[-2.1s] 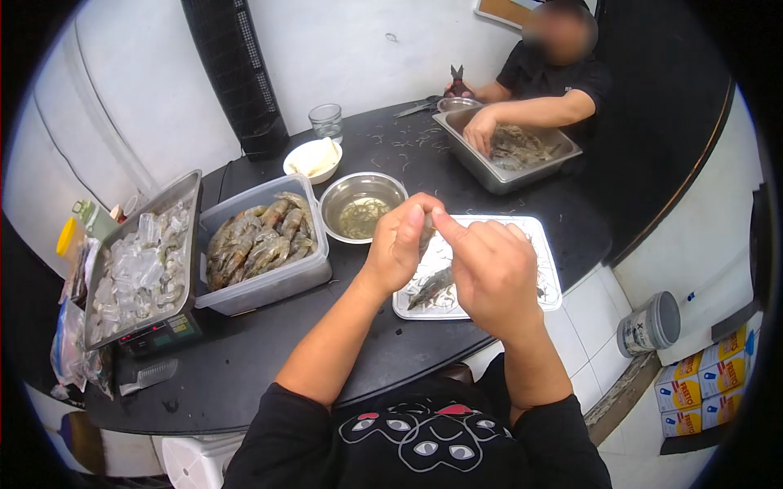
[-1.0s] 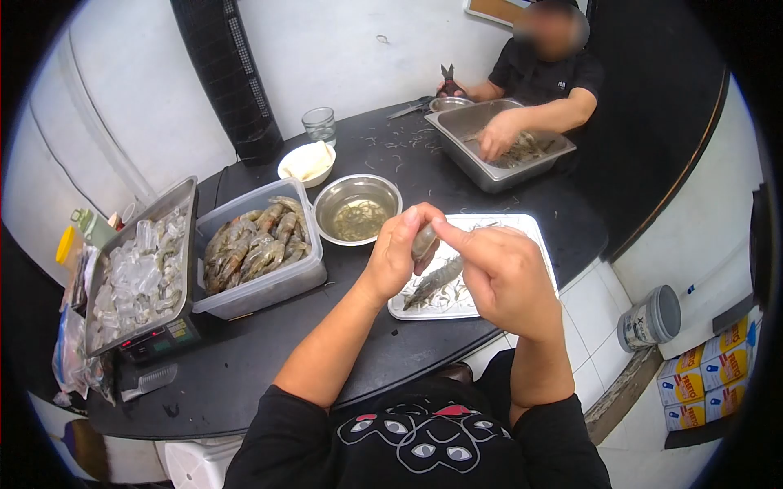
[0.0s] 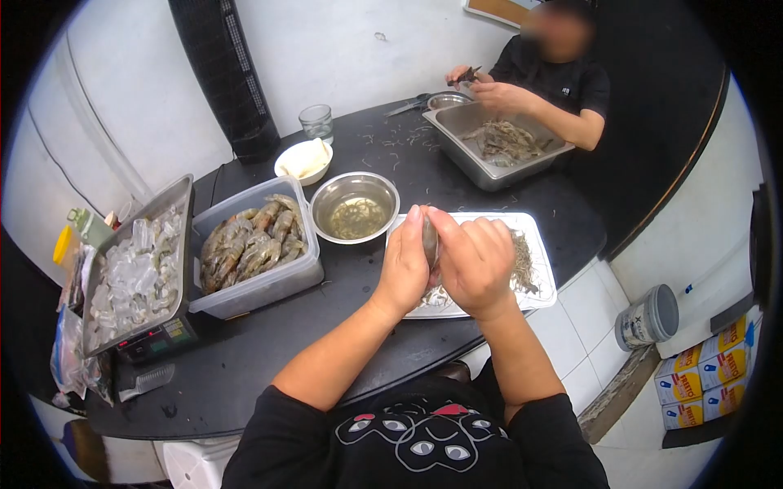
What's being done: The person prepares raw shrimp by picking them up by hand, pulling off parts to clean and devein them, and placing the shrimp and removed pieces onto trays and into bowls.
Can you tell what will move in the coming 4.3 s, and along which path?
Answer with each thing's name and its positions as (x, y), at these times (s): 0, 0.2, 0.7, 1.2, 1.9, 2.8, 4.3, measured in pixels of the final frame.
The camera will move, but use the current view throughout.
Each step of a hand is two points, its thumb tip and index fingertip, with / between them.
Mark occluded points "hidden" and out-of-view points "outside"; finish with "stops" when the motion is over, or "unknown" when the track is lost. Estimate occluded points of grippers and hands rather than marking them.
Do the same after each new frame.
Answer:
raw grey shrimp: (429, 238) (431, 238) (430, 239) (437, 227) (447, 238) (447, 232) (284, 167)
left hand: (411, 208)/(444, 230) (411, 208)/(445, 231) (411, 206)/(447, 230) (434, 224)/(455, 216) (463, 238)/(464, 223) (470, 246)/(457, 219) (302, 156)/(302, 164)
right hand: (445, 240)/(437, 209) (446, 238)/(437, 210) (448, 234)/(437, 220) (462, 233)/(457, 222) (459, 237)/(456, 215) (475, 219)/(465, 212) (387, 202)/(384, 203)

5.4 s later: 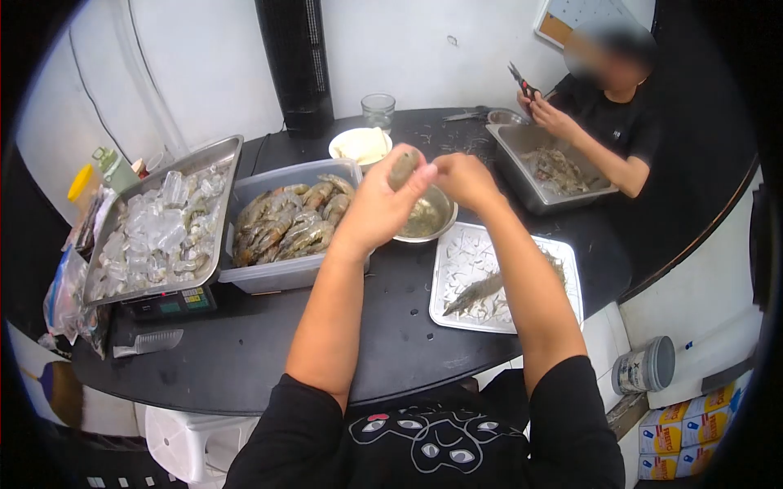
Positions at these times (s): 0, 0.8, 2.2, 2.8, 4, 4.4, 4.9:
raw grey shrimp: (403, 169) (455, 212) (394, 181) (415, 187) (393, 186) (393, 187) (395, 181)
left hand: (435, 170)/(424, 175) (484, 213)/(480, 197) (407, 207)/(394, 177) (396, 196)/(398, 182) (377, 192)/(383, 174) (401, 202)/(389, 184) (383, 188)/(390, 167)
right hand: (441, 177)/(430, 170) (477, 205)/(466, 198) (416, 172)/(412, 183) (430, 168)/(433, 194) (405, 183)/(407, 194) (422, 176)/(420, 181) (416, 179)/(410, 186)

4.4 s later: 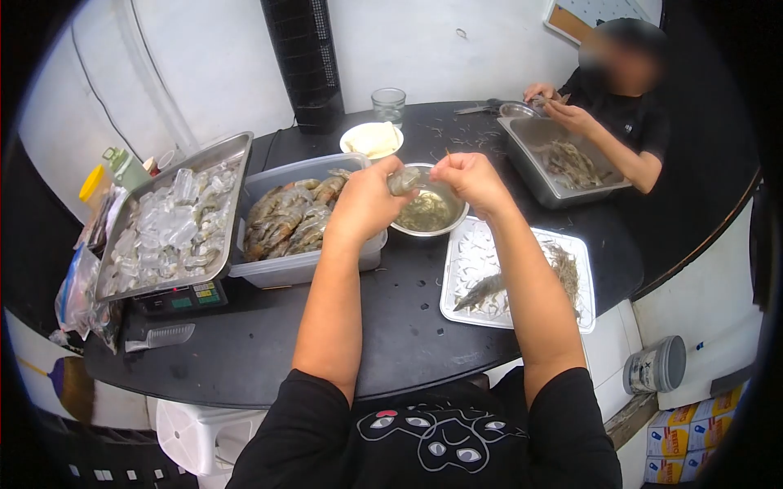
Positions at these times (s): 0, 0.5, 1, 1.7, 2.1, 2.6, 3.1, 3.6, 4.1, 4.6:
raw grey shrimp: (403, 181) (405, 175) (407, 171) (342, 185) hidden hidden hidden hidden hidden hidden
raw grey shrimp: (485, 289) (485, 289) (485, 289) (485, 289) (485, 289) (485, 289) (507, 277) (525, 252) (527, 262) (519, 257)
left hand: (411, 196)/(399, 178) (392, 182)/(399, 161) (393, 178)/(401, 155) (348, 205)/(332, 177) (345, 179)/(331, 152) (470, 262)/(466, 254) (495, 293)/(490, 276) (534, 269)/(529, 258) (523, 236)/(536, 264) (496, 215)/(540, 251)
right hand: (431, 169)/(430, 175) (424, 172)/(419, 180) (432, 179)/(428, 181) (442, 197)/(446, 194) (435, 208)/(434, 205) (536, 240)/(519, 229) (552, 284)/(546, 275) (546, 258)/(544, 251) (540, 261)/(539, 247) (564, 273)/(564, 254)

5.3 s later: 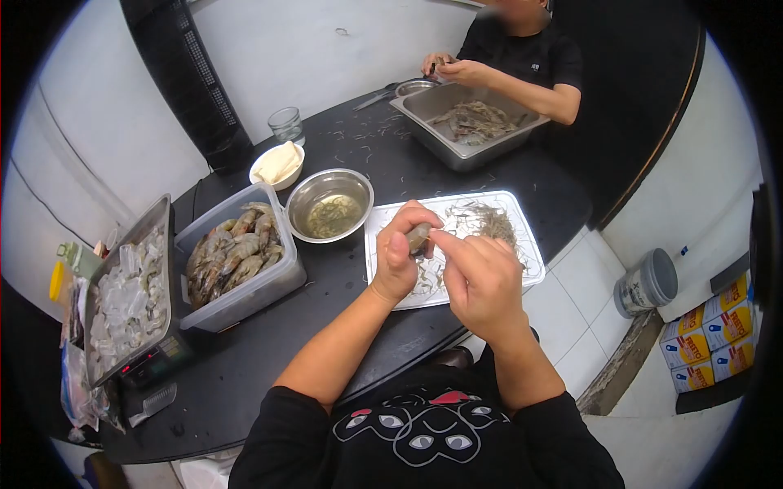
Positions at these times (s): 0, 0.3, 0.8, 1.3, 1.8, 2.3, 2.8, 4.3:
thin wooden toothpick: (434, 230) hidden hidden hidden hidden hidden (452, 206) hidden
left hand: (393, 235)/(437, 228) (396, 241)/(438, 229) (407, 243)/(438, 227) (413, 224)/(437, 213) (404, 222)/(441, 217) (400, 217)/(442, 217) (389, 213)/(444, 214) (191, 209)/(177, 204)
right hand: (450, 262)/(438, 236) (447, 260)/(437, 234) (440, 253)/(436, 220) (442, 231)/(433, 209) (447, 222)/(432, 213) (452, 219)/(436, 210) (466, 207)/(452, 197) (346, 193)/(340, 190)

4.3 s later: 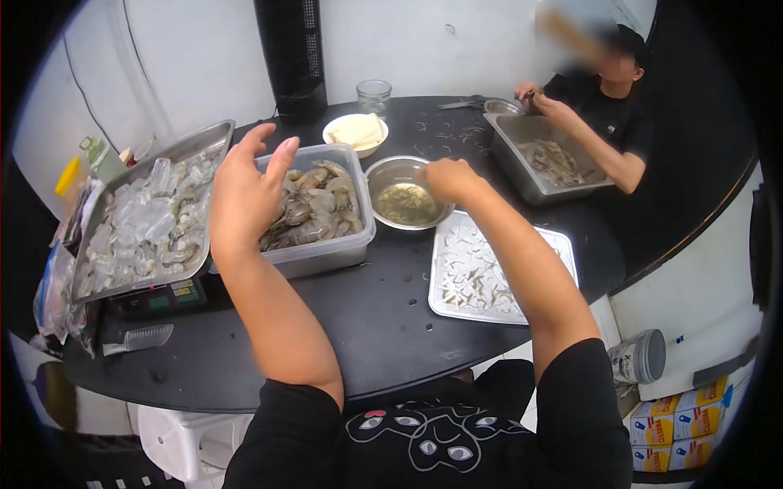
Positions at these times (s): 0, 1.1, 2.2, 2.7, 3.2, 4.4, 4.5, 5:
thin wooden toothpick: hidden hidden hidden hidden (592, 324) hidden hidden (587, 267)
left hand: (288, 142)/(265, 130) (339, 138)/(322, 119) (356, 140)/(346, 119) (286, 143)/(278, 119) (275, 175)/(267, 131) (338, 156)/(330, 127) (334, 152)/(324, 125) (391, 159)/(385, 132)
right hand: (434, 186)/(425, 181) (435, 197)/(433, 195) (514, 296)/(513, 286) (551, 313)/(549, 304) (596, 340)/(597, 332) (560, 293)/(560, 288) (556, 287)/(556, 282) (590, 274)/(589, 272)

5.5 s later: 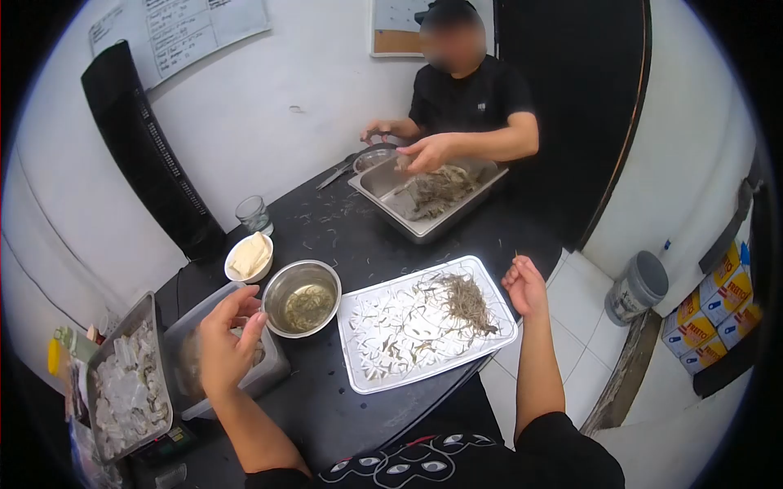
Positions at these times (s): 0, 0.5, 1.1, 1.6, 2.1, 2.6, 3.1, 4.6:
raw grey shrimp: hidden (402, 305) (395, 328) (388, 307) (376, 317) (367, 322) (367, 344) (374, 338)
thin wooden toothpick: (516, 254) (509, 257) (507, 257) (482, 273) (447, 293) (396, 321) (377, 336) hidden
left hand: (263, 317)/(254, 289) (345, 329)/(344, 308) (378, 323)/(384, 310) (394, 318)/(391, 311) (356, 314)/(386, 303) (345, 322)/(389, 313) (361, 365)/(384, 332) (376, 350)/(394, 326)
right hand: (519, 262)/(517, 261) (513, 262)/(510, 261) (511, 263)/(508, 261) (459, 293)/(453, 292) (405, 325)/(400, 319) (410, 328)/(403, 320) (403, 351)/(385, 338) (389, 338)/(377, 318)

